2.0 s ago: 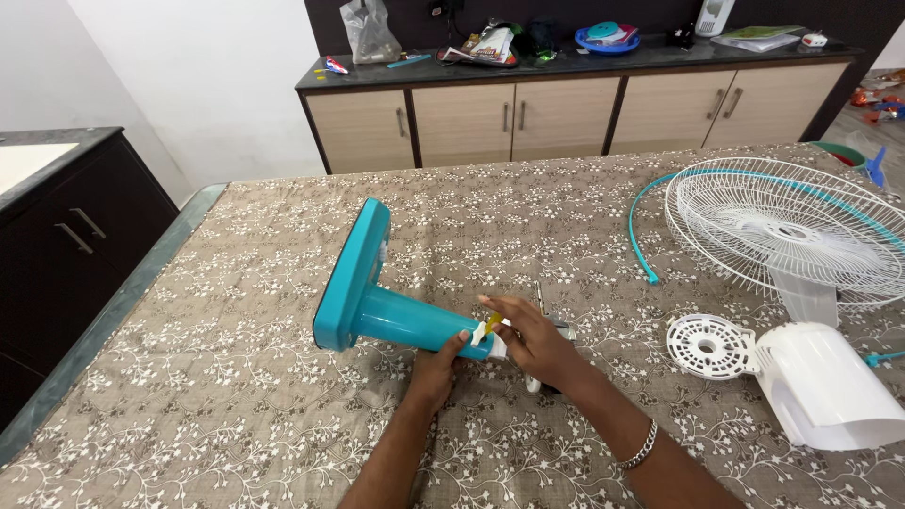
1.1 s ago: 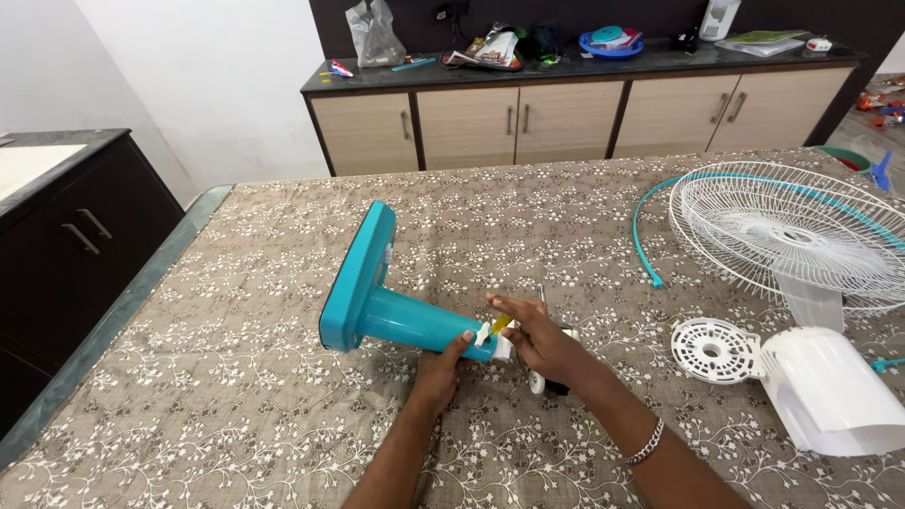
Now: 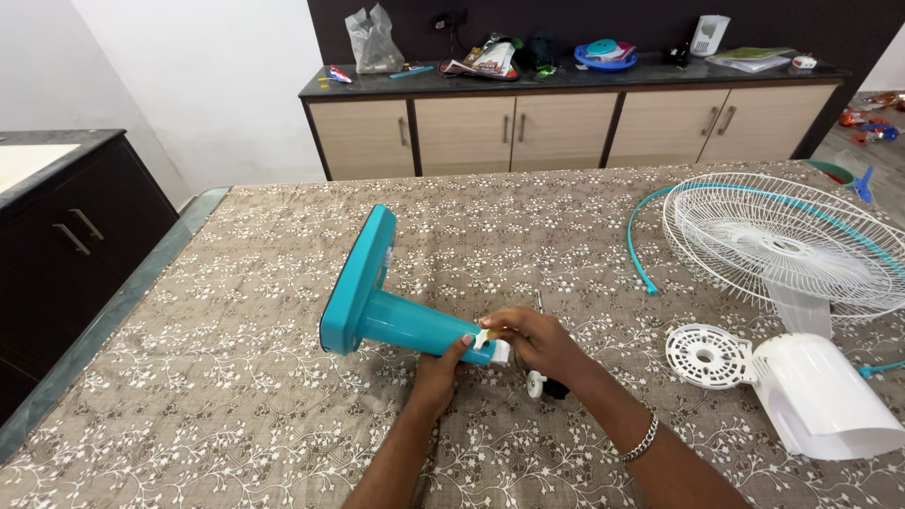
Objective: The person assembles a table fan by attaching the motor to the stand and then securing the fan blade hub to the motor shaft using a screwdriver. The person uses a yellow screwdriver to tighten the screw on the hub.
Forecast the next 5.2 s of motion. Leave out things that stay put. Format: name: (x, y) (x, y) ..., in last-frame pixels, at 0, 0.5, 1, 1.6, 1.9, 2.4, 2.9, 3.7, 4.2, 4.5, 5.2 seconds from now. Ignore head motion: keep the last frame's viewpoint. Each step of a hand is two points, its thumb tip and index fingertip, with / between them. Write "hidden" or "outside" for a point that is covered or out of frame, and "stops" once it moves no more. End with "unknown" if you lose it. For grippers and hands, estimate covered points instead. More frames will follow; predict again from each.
yellow screwdriver: (496, 334) (499, 329) (497, 323) (494, 331) (503, 320) (497, 322) (500, 317) (493, 327) (501, 316) (497, 328) (500, 321)
right hand: (500, 334)/(485, 322) (495, 343)/(489, 319) (496, 337)/(494, 317) (500, 331)/(488, 318) (500, 332)/(502, 312) (499, 328)/(487, 300) (496, 331)/(503, 306) (504, 322)/(492, 311) (494, 328)/(494, 299) (508, 334)/(491, 315) (499, 332)/(493, 300)

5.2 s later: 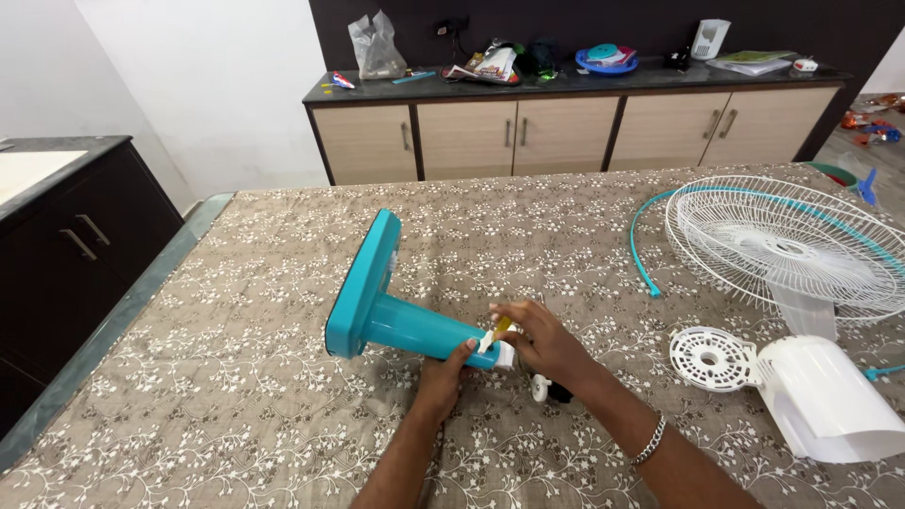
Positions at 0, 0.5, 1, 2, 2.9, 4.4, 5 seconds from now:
teal fan stand with base: (385, 314) (385, 312) (385, 313) (382, 313) (374, 321) (358, 322) (341, 317)
metal fan motor: (556, 386) (556, 386) (556, 386) (556, 386) (556, 386) (564, 335) (532, 323)
yellow screwdriver: (502, 327) (505, 323) (500, 333) (509, 318) (592, 319) hidden (607, 337)
left hand: (469, 342)/(467, 338) (469, 340)/(468, 339) (466, 340)/(464, 335) (466, 339)/(462, 336) (465, 345)/(461, 338) (448, 322)/(452, 323) (437, 317)/(441, 302)
right hand: (501, 338)/(495, 306) (506, 331)/(505, 310) (504, 341)/(491, 318) (494, 328)/(514, 306) (580, 321)/(596, 312) (566, 301)/(561, 300) (541, 318)/(535, 309)

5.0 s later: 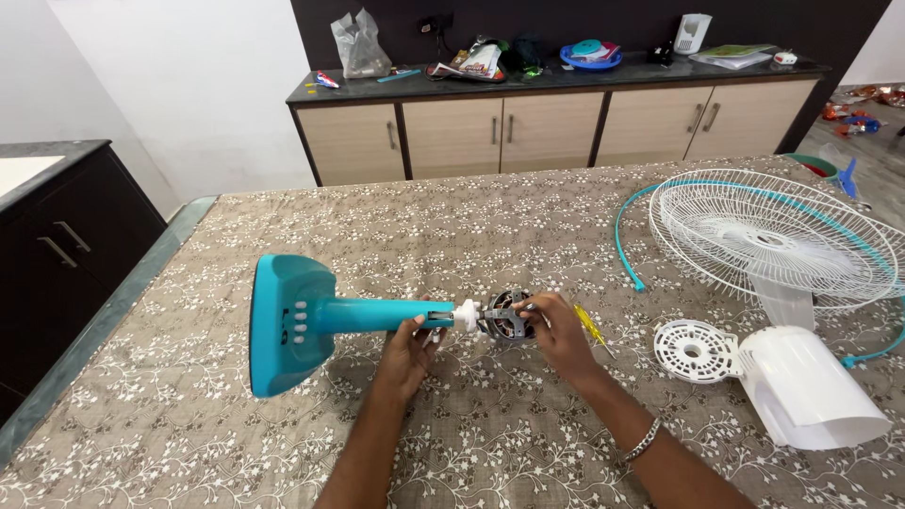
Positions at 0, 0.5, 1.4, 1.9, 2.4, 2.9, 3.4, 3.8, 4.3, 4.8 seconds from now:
teal fan stand with base: (325, 318) (322, 325) (342, 330) (353, 320) (358, 315) stops
metal fan motor: (509, 318) (499, 332) (516, 341) stops
left hand: (422, 316)/(426, 301) (414, 320)/(421, 309) (458, 351)/(447, 359) (451, 362)/(435, 353) (453, 348)/(434, 328) (465, 355)/(461, 331) (450, 342)/(456, 318) (444, 343)/(449, 317) (450, 342)/(454, 320) (450, 344)/(447, 315)
right hand: (525, 313)/(519, 305) (517, 327)/(510, 315) (529, 312)/(530, 308) (531, 303)/(525, 299) (534, 292)/(529, 293) stops

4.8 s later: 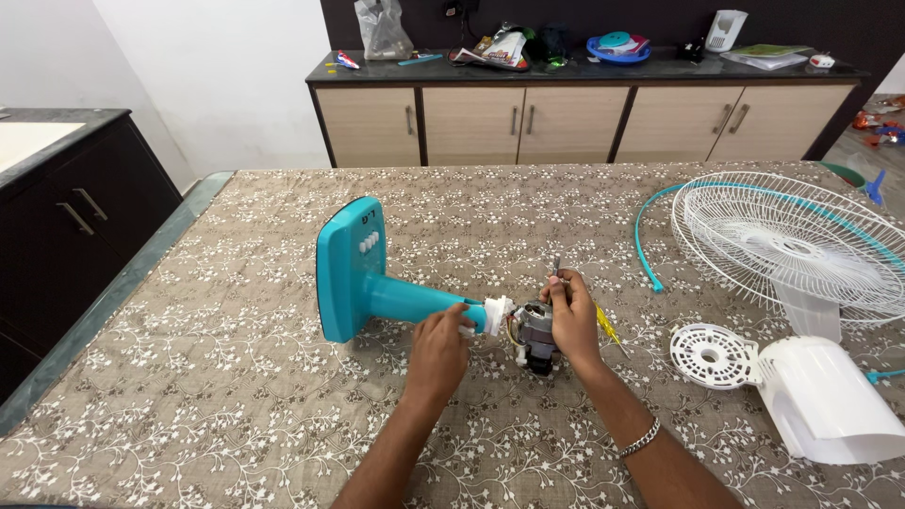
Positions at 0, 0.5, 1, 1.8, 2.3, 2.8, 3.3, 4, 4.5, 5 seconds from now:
teal fan stand with base: (378, 293) (378, 293) (377, 293) (377, 291) (354, 307) (343, 300) (338, 298) (334, 303) stops
metal fan motor: (536, 335) (537, 336) (536, 335) (536, 334) (533, 315) (520, 318) stops
left hand: (464, 331)/(463, 301) (468, 334)/(461, 307) (470, 337)/(453, 309) (435, 310)/(431, 317) (426, 306)/(435, 308) (408, 304)/(418, 301) (420, 304)/(414, 320) (521, 352)/(502, 280) (529, 352)/(505, 290) (528, 356)/(505, 292)
right hand: (552, 278)/(546, 283) (554, 279)/(547, 282) (553, 278)/(546, 281) (550, 282)/(543, 285) (546, 293)/(542, 282) (531, 312)/(526, 300) (526, 317)/(523, 304) (525, 323)/(520, 313) (570, 317)/(571, 312) (704, 360)/(712, 312)

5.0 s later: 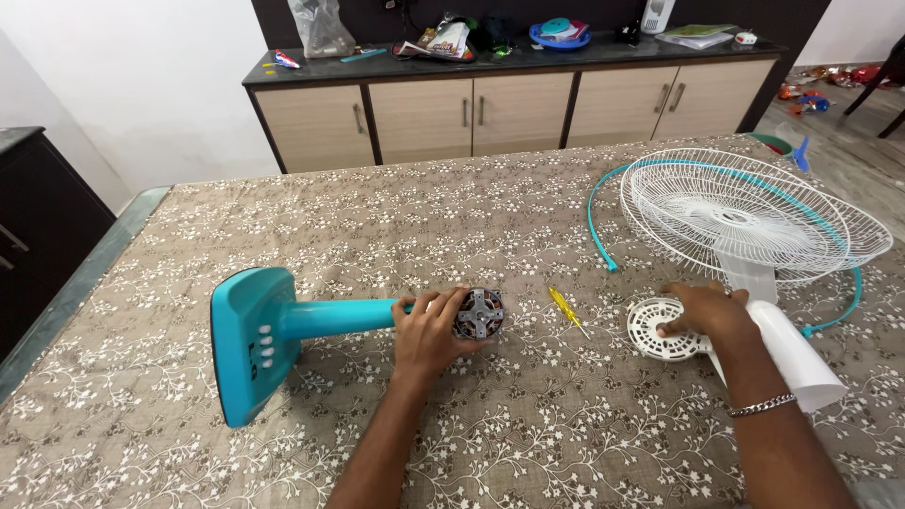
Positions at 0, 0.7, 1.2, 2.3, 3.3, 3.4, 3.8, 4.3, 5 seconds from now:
teal fan stand with base: (287, 324) (288, 324) (287, 325) (288, 324) (298, 345) stops
round white perforated motor cover: (663, 328) (617, 284) (525, 302) (477, 321) (485, 311) stops
left hand: (491, 351)/(464, 289) (493, 345)/(465, 289) (490, 345)/(460, 288) (476, 335)/(460, 298) (442, 376)/(422, 275) (458, 369)/(445, 277) (493, 355)/(492, 273) (487, 365)/(476, 280) (481, 357)/(478, 290)
right hand: (659, 335)/(663, 288) (630, 290)/(620, 277) (542, 304)/(548, 301) (514, 314)/(501, 295) (490, 310)/(490, 298) (491, 310)/(490, 297) (490, 312)/(490, 297) (496, 320)/(494, 310) (495, 322)/(494, 312)

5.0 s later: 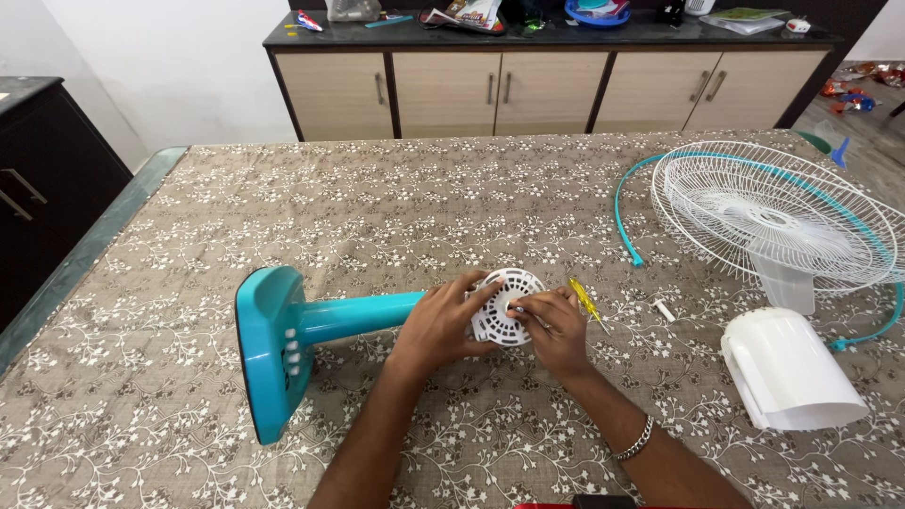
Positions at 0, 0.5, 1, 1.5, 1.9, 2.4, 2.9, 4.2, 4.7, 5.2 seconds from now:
left hand: (496, 350)/(499, 281) (511, 360)/(503, 282) (510, 361)/(497, 286) (510, 355)/(504, 283) (514, 337)/(502, 284) (511, 325)/(502, 285) (514, 317)/(507, 292) stops

